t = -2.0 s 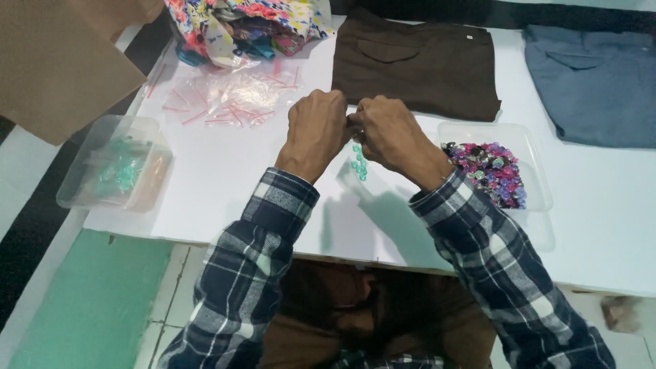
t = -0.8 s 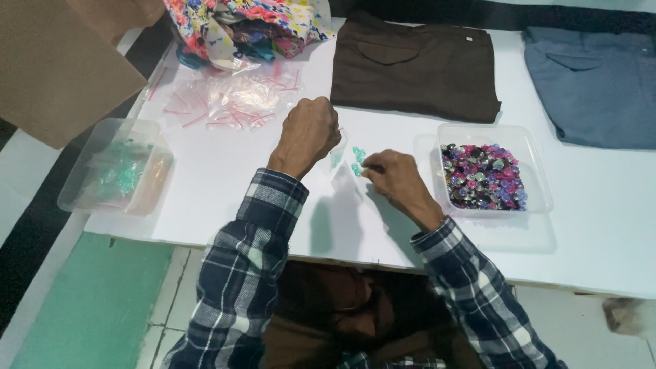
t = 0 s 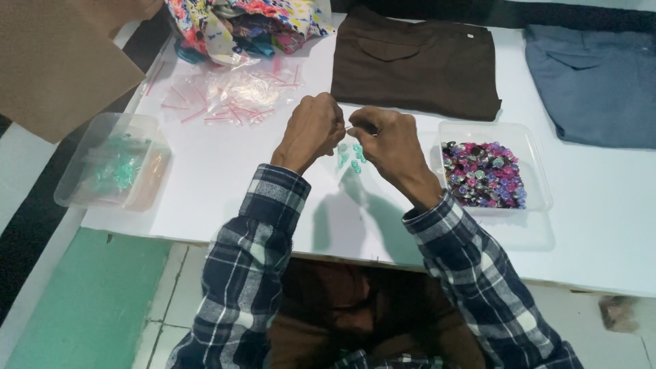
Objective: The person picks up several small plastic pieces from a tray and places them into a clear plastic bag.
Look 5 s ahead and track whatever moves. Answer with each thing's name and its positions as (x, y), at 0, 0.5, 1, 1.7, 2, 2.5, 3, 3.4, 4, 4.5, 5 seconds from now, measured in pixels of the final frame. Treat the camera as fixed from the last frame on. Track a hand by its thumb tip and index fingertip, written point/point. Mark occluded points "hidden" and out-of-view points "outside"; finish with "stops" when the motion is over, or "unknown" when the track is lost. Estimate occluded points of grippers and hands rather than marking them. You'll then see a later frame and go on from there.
bunch of teal buttons: (358, 157) (358, 157) (358, 157) (358, 157) (358, 157) (349, 154) (354, 124) (335, 161) (333, 159) (329, 164) (333, 167)
left hand: (340, 124)/(339, 126) (322, 124)/(329, 128) (331, 125)/(336, 131) (328, 124)/(333, 133) (320, 125)/(326, 133) (321, 126)/(326, 135) (331, 127)/(336, 135) (333, 126)/(339, 137) (326, 124)/(333, 135) (326, 127)/(331, 135) (333, 122)/(336, 126)
right hand: (354, 130)/(348, 117) (355, 170)/(353, 161) (355, 126)/(358, 121) (362, 123)/(358, 117) (356, 155)/(358, 135) (358, 157)/(353, 153) (360, 130)/(361, 116) (354, 135)/(348, 122) (378, 156)/(374, 145) (355, 137)/(363, 124) (361, 140)/(358, 120)

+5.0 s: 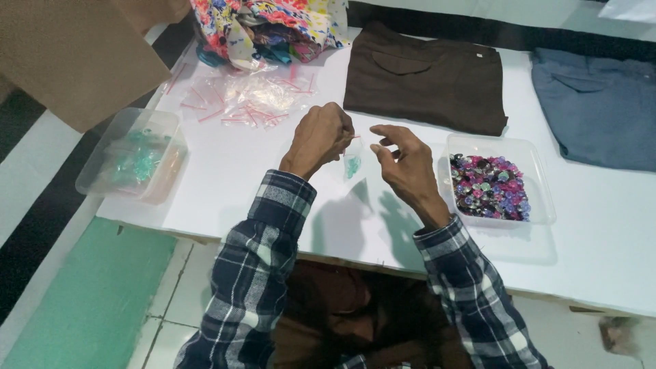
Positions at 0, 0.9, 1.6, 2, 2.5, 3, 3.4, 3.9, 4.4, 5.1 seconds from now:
small clear zip bag: (353, 158) (360, 155) (356, 160) (351, 164) (334, 164) (296, 165) (237, 162) (121, 150) hidden hidden
bunch of teal buttons: (353, 166) (361, 163) (358, 167) (348, 171) (323, 175) (276, 181) (215, 174) (100, 150) hidden hidden
left hand: (347, 128)/(349, 132) (360, 139)/(360, 132) (355, 167)/(355, 155) (347, 165)/(347, 155) (336, 177)/(334, 164) (298, 172)/(297, 164) (233, 174)/(230, 166) (180, 200)/(178, 191) (150, 178)/(120, 163) (163, 186)/(146, 164)
right hand: (374, 146)/(372, 127) (371, 140)/(369, 135) (366, 139)/(365, 138) (359, 142)/(358, 140) (347, 143)/(343, 138) (300, 173)/(298, 153) (246, 178)/(247, 162) (133, 152)/(123, 138) (151, 169)/(146, 163) (185, 167)/(177, 148)

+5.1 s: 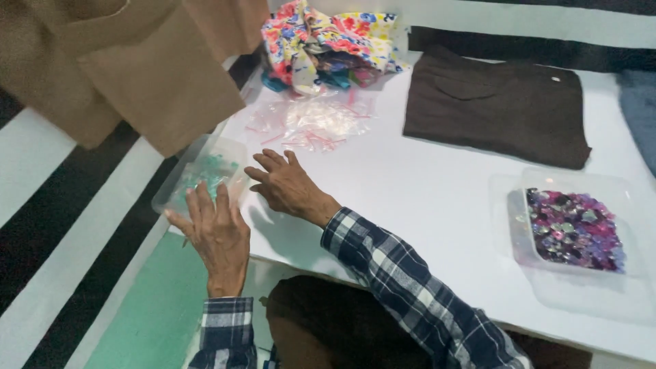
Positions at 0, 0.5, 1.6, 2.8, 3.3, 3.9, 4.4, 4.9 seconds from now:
left hand: (233, 207)/(221, 186) (469, 208)/(475, 196) (556, 212)/(563, 209) (557, 206)/(566, 208) (559, 215)/(582, 209) (560, 227)/(570, 230) (583, 215)/(606, 213) (589, 218)/(609, 208)
right hand: (252, 188)/(245, 171) (494, 165)/(491, 156) (614, 222)/(598, 212) (603, 220)/(584, 211) (600, 229)/(578, 216) (616, 240)/(604, 237) (635, 225)/(615, 213) (624, 226)/(613, 210)

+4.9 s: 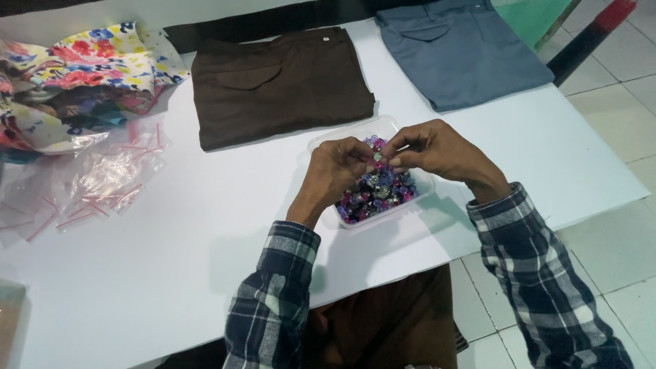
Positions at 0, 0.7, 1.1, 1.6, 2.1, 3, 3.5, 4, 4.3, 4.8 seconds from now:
pink button: (370, 167) (371, 152) (369, 147) (366, 142) (362, 139) (252, 191) (253, 200) stops
pink button: (384, 163) (378, 153) (376, 148) (374, 143) (372, 141) (271, 184) (270, 193) (268, 194) stops
left hand: (370, 168)/(379, 153) (374, 153)/(376, 139) (368, 144)/(371, 133) (362, 144)/(368, 132) (364, 152)/(364, 130) (255, 196)/(252, 184) (249, 204)/(250, 195) (252, 206)/(249, 198) stops
right hand: (392, 165)/(381, 155) (383, 158)/(376, 143) (380, 155)/(374, 141) (377, 149)/(373, 131) (375, 152)/(370, 131) (259, 197)/(253, 186) stops

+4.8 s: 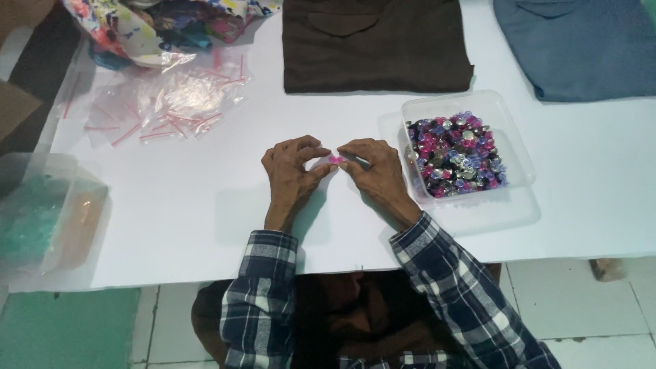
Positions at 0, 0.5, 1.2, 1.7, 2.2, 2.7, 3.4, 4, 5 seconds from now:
left hand: (333, 166)/(328, 153) (339, 157)/(323, 128) (449, 141)/(455, 142) (442, 135)/(449, 128) (443, 136)/(453, 131) (437, 127)/(448, 126) (443, 127)/(445, 126) (440, 123)/(448, 120) (444, 121)/(459, 107)
right hand: (342, 161)/(337, 149) (354, 171)/(347, 161) (489, 141)/(490, 142) (489, 129)/(484, 128) (504, 132)/(475, 137) (469, 129)/(466, 124) (473, 125)/(471, 124) (483, 131)/(470, 125) (479, 118)/(469, 113)

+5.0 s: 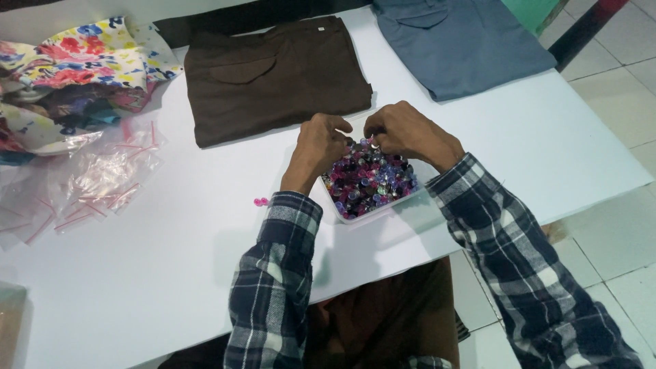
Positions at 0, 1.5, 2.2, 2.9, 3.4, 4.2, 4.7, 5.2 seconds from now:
pink button: hidden hidden (354, 127) (292, 145) (257, 211) (259, 215) stops
pink button: hidden hidden (366, 121) (306, 143) (264, 210) stops
left hand: (343, 146)/(353, 130) (343, 148)/(353, 133) (354, 129)/(357, 119) (295, 146)/(292, 133) (255, 209)/(253, 207) (321, 177)/(326, 173) (348, 170)/(353, 169) (345, 169)/(354, 168)
right hand: (373, 136)/(365, 133) (358, 141)/(351, 140) (365, 113)/(358, 126) (304, 150)/(303, 136) (262, 212)/(262, 203) (372, 163)/(360, 157) (376, 155)/(369, 146) (373, 158)/(363, 152)

